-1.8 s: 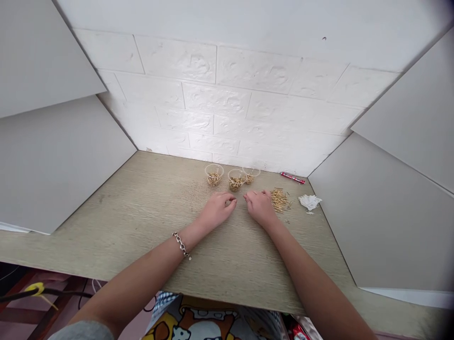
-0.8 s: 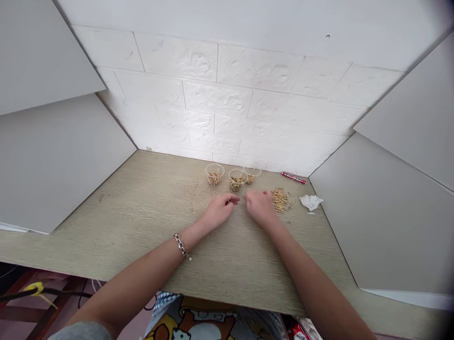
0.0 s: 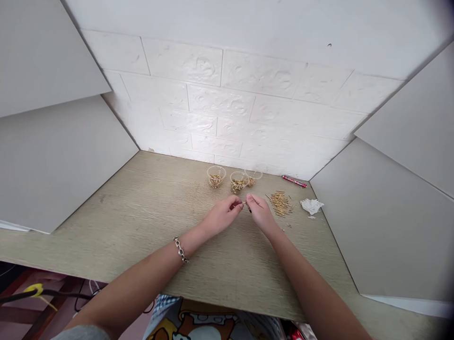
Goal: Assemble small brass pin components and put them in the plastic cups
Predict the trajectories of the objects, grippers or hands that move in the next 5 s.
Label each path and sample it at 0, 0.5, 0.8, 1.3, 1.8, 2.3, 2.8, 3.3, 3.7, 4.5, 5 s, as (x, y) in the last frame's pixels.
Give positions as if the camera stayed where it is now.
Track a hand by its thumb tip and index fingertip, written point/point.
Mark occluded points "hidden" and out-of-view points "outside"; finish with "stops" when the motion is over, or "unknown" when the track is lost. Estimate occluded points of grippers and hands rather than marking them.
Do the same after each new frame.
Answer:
small brass pin component: (241, 202) (243, 203) (243, 202) (243, 201) (243, 201) (240, 200) (237, 199) (230, 196) (233, 197) (233, 197) (239, 202)
thin brass pin insert: hidden hidden hidden hidden hidden hidden hidden hidden hidden (246, 169) (245, 205)
left hand: (242, 205)/(242, 210) (242, 206)/(245, 212) (235, 200)/(237, 192) (235, 201)/(238, 192) (241, 204)/(245, 203) (239, 202)/(242, 204) (237, 201)/(239, 204) (232, 193)/(231, 197) (237, 196)/(236, 199) (237, 198)/(236, 199) (242, 202)/(241, 204)
right hand: (247, 195)/(251, 208) (246, 196)/(246, 208) (252, 195)/(254, 205) (245, 201)/(244, 206) (245, 197)/(246, 208) (247, 200)/(246, 209) (246, 198)/(245, 199) (252, 177)/(251, 175) (252, 182)/(251, 175) (252, 174)/(248, 173) (248, 200)/(247, 202)

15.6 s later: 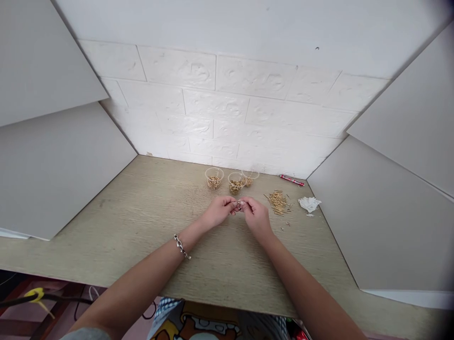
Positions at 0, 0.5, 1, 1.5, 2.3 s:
right hand: (243, 203)/(237, 206) (239, 208)/(235, 202) (244, 206)/(243, 209) (247, 202)/(247, 206) (251, 199)/(254, 207)

